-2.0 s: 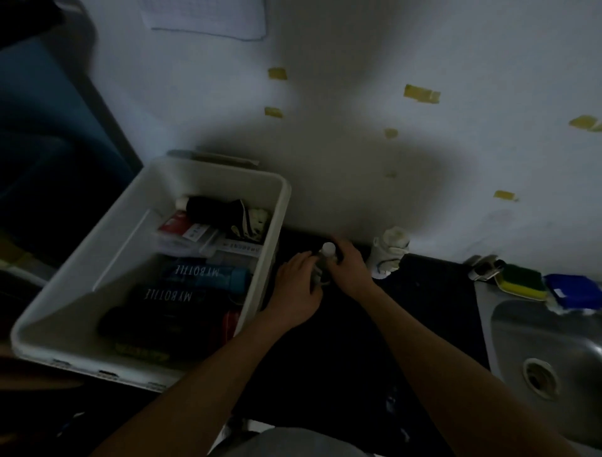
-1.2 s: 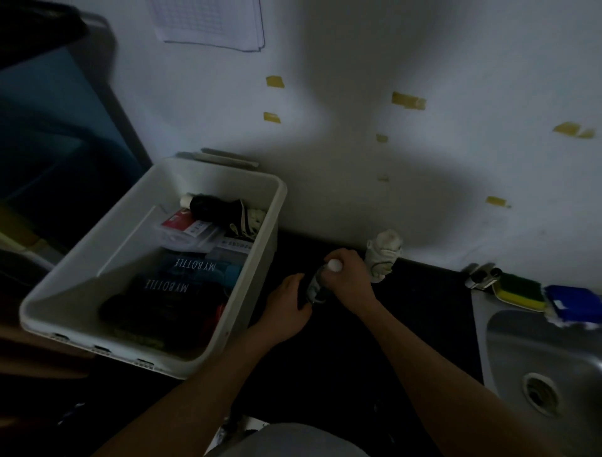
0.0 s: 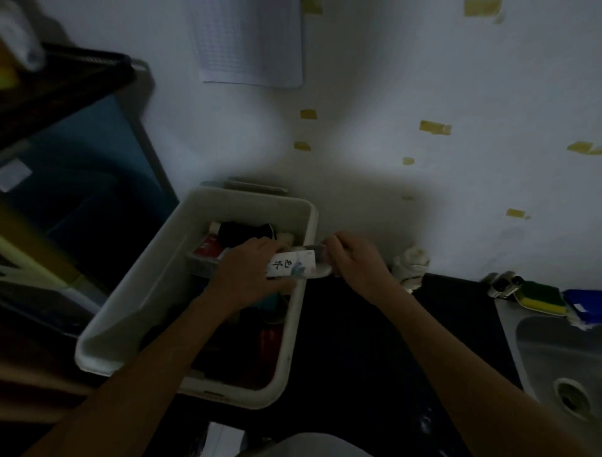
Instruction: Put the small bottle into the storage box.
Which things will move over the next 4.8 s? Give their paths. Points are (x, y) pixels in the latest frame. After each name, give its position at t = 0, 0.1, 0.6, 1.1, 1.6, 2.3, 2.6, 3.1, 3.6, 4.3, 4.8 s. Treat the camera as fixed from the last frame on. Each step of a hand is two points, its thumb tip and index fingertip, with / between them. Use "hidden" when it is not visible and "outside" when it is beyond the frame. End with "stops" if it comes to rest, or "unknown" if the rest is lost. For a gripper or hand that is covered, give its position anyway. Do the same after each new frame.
small clear bottle with white label: (293, 263) (271, 262) (214, 276) (203, 288) (203, 293) (187, 317) (181, 344) (177, 355) (174, 362) (177, 363) (188, 363)
left hand: (296, 283)/(285, 250) (275, 282)/(264, 248) (209, 291)/(210, 264) (196, 302)/(204, 276) (188, 309)/(196, 281) (176, 336)/(187, 308) (168, 365)/(184, 338) (172, 364)/(187, 342) (171, 362)/(186, 343) (164, 353)/(169, 354) (184, 336)/(195, 329)
right hand: (331, 238)/(329, 256) (304, 241)/(302, 255) (223, 289)/(236, 264) (215, 300)/(225, 285) (207, 303)/(221, 285) (196, 329)/(208, 312) (189, 359)/(201, 332) (186, 366)/(198, 345) (188, 364)/(192, 341) (208, 362)/(202, 357) (209, 335)/(204, 331)

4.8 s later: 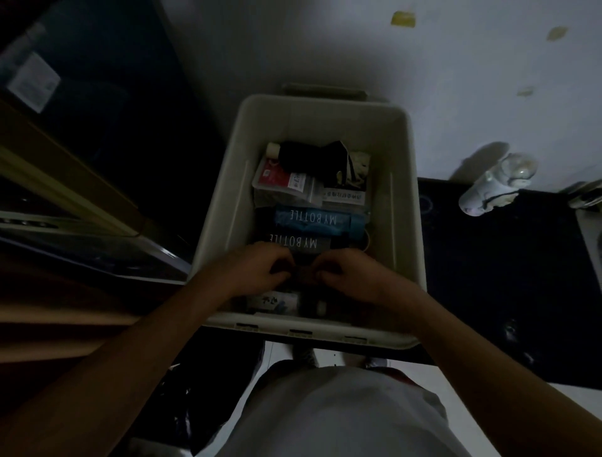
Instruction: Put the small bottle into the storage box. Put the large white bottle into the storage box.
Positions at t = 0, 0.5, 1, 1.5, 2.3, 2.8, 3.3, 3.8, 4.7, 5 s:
large white cartoon bottle: (497, 185) (497, 185) (497, 185) (497, 185) (495, 187) (517, 206) (566, 157) (477, 129) (347, 214) (354, 233)
left hand: (288, 277)/(295, 268) (357, 245)/(362, 231) (476, 213)/(471, 187) (521, 202)/(518, 178) (518, 208)/(512, 183) (530, 210)/(519, 184) (578, 177)/(569, 141) (507, 156)/(477, 102) (368, 219)/(351, 189) (370, 228)/(353, 203)
right hand: (319, 275)/(309, 270) (380, 238)/(364, 227) (495, 209)/(484, 183) (540, 201)/(532, 175) (511, 186)/(508, 164) (535, 208)/(536, 179) outside (501, 104)/(520, 21) (338, 168)/(348, 141) (340, 184)/(347, 174)

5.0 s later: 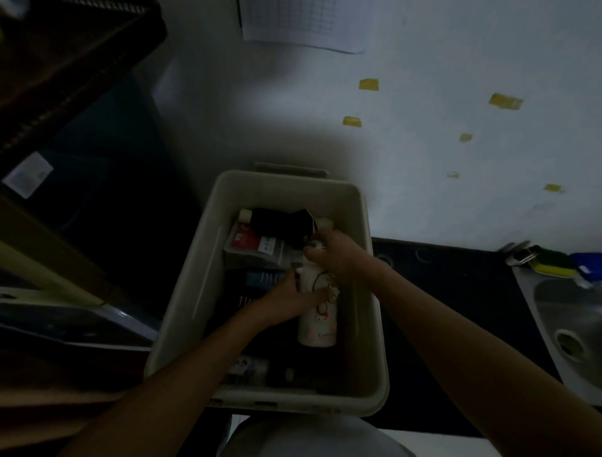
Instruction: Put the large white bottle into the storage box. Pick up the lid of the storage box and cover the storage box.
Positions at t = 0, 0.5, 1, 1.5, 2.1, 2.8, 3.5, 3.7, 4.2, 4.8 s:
large white cartoon bottle: (318, 297) (325, 324) (327, 341) (326, 347) (335, 349) stops
left hand: (332, 293)/(317, 268) (332, 315)/(323, 285) (329, 331)/(331, 311) (325, 333)/(323, 310) (300, 319)/(299, 295) (290, 354)/(281, 325) outside outside outside outside
right hand: (305, 251)/(311, 240) (309, 274)/(314, 270) (311, 290)/(319, 286) (309, 295)/(316, 287) (303, 301)/(298, 275) (296, 346)/(276, 307) outside outside outside outside

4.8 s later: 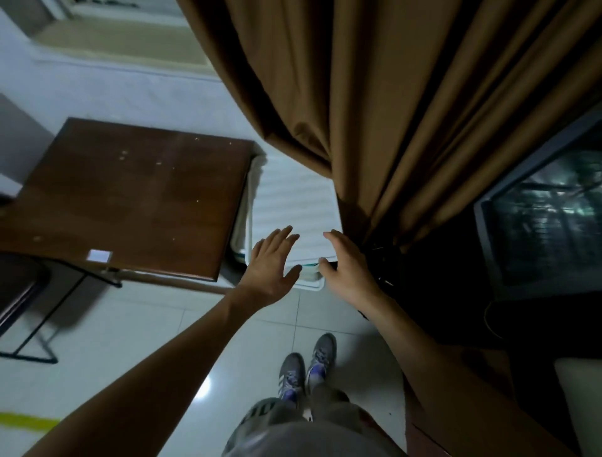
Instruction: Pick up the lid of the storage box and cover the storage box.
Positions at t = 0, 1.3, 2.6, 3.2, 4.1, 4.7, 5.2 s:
white ribbed box lid: (293, 209) (293, 214) (342, 277) (463, 338) outside outside outside
left hand: (301, 266)/(296, 235) (277, 258)/(289, 248) (361, 300)/(381, 288) outside/(590, 447) outside outside outside
right hand: (322, 259)/(327, 235) (301, 256)/(306, 261) (428, 346)/(412, 348) outside outside outside outside

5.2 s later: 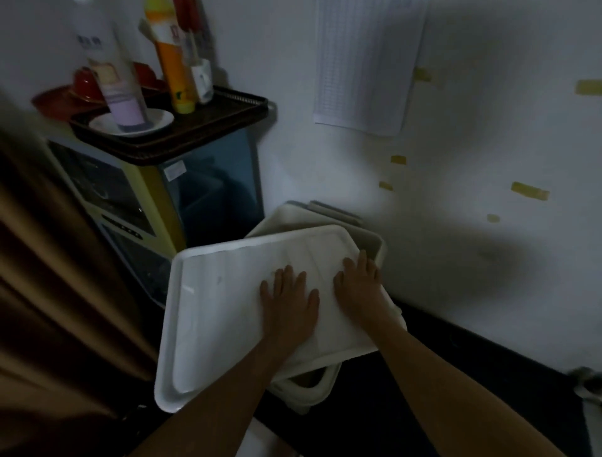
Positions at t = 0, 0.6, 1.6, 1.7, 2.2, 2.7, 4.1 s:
white ribbed box lid: (273, 306) (288, 294) (289, 288) (286, 289) (286, 288) (294, 298) (353, 315)
white plastic storage box: (306, 382) (306, 382) hidden hidden hidden hidden (335, 404)
left hand: (316, 289)/(303, 271) (331, 300)/(324, 271) (347, 275)/(328, 256) (343, 276)/(325, 257) (340, 279)/(324, 259) (345, 297)/(332, 271) (365, 349)/(384, 325)
right hand: (342, 273)/(349, 261) (342, 238)/(337, 234) (323, 232)/(323, 222) (319, 234)/(320, 223) (320, 234)/(325, 228) (334, 247)/(340, 236) (428, 328)/(452, 327)

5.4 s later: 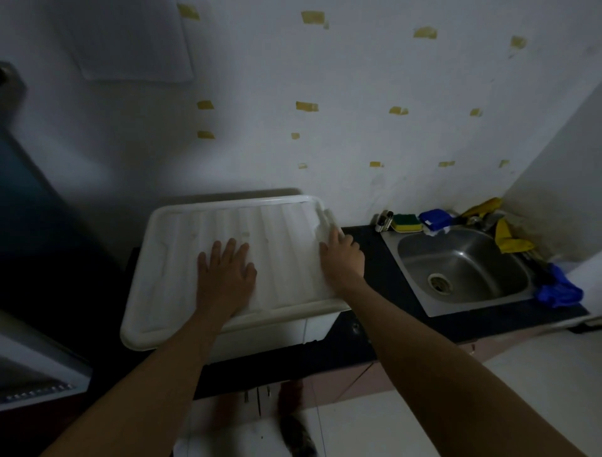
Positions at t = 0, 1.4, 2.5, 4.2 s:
white ribbed box lid: (240, 264) (246, 262) (251, 259) outside
white plastic storage box: (263, 339) (256, 338) (265, 334) outside
left hand: (249, 264)/(244, 244) (192, 252)/(182, 249) (153, 244)/(137, 253) outside
right hand: (324, 244)/(340, 230) (320, 228)/(336, 233) (318, 213)/(330, 231) (29, 364)/(83, 347)

